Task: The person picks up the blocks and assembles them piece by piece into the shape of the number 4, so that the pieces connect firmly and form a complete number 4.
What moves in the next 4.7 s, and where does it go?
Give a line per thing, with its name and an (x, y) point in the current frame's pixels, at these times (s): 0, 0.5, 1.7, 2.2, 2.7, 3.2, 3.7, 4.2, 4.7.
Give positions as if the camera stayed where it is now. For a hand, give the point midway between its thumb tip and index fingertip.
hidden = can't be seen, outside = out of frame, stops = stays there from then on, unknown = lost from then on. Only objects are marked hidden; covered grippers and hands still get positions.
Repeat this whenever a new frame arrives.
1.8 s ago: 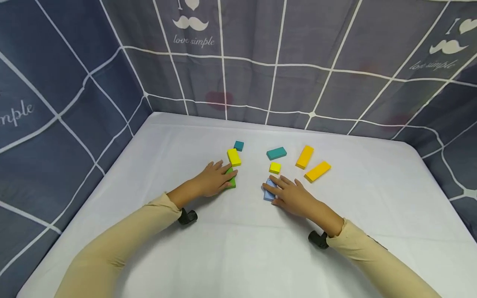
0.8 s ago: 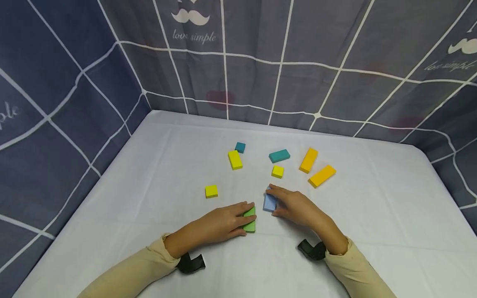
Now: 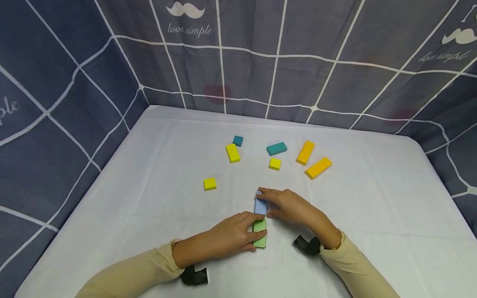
green rectangular block: (259, 233) (259, 233) (260, 252) stops
light blue rectangular block: (261, 204) (259, 207) (259, 223) stops
small yellow square block: (275, 164) (275, 164) (275, 164) (275, 164) (275, 164) (274, 164) (268, 175) (264, 186) (263, 194)
left hand: (261, 246) (260, 245) (262, 261) stops
right hand: (260, 208) (260, 210) (259, 223) (258, 222) (262, 197) (276, 175) (272, 189) (269, 201) (266, 210)

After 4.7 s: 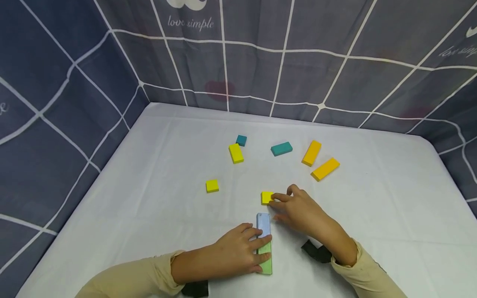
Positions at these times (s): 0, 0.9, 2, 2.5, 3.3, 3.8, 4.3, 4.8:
small yellow square block: (268, 198) (265, 207) stops
left hand: (266, 267) (266, 265) (268, 250) stops
right hand: (271, 215) (267, 216) (271, 214) (272, 213) (272, 213) (285, 196) (326, 171) (320, 183)

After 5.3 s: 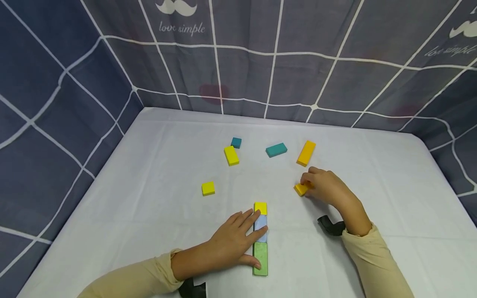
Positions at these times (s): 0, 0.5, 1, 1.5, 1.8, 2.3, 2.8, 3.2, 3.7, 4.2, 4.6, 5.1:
long orange block: (309, 185) (294, 200) (281, 210) stops
right hand: (304, 193) (287, 207) (273, 216) (273, 215) (273, 216) (273, 215) (272, 215) (273, 216) (273, 217) (273, 218) (276, 205) (275, 211)

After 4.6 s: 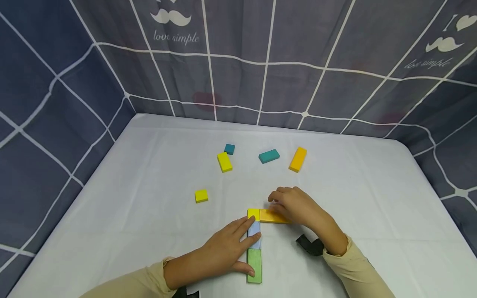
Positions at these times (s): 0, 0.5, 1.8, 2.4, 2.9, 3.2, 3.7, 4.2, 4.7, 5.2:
long orange block: (275, 216) (275, 216) (284, 188) stops
teal rectangular block: (269, 156) (269, 156) (267, 158) (250, 179) (260, 192) (271, 201) (277, 209) (274, 211) stops
right hand: (269, 210) (269, 215) (263, 162) (247, 185) (259, 199) (269, 207) (278, 210) (275, 213) (274, 213) (271, 213)

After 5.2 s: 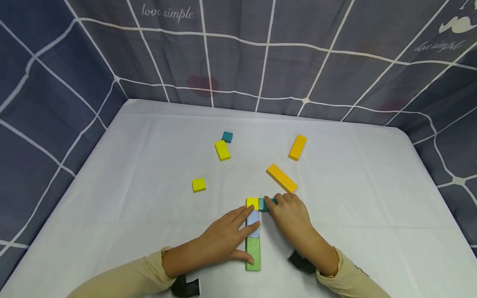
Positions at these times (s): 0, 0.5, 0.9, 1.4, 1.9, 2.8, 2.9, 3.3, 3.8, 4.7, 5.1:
left hand: (256, 246) (256, 246) (256, 247) (255, 247) (256, 247) (255, 247) (255, 247) (250, 244) (247, 241) (250, 230) (251, 231)
right hand: (269, 205) (267, 207) (261, 210) (254, 234) stops

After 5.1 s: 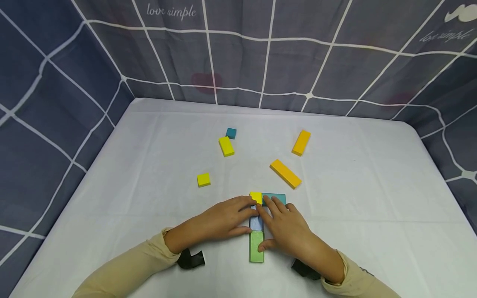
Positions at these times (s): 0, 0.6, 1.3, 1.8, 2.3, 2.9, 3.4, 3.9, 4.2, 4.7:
long orange block: (285, 174) (285, 174) (288, 174) (272, 166) (263, 170) (261, 177) (258, 174) stops
left hand: (254, 225) (261, 195) (289, 169) (268, 165) (258, 174) (253, 184) (250, 186) (252, 187) stops

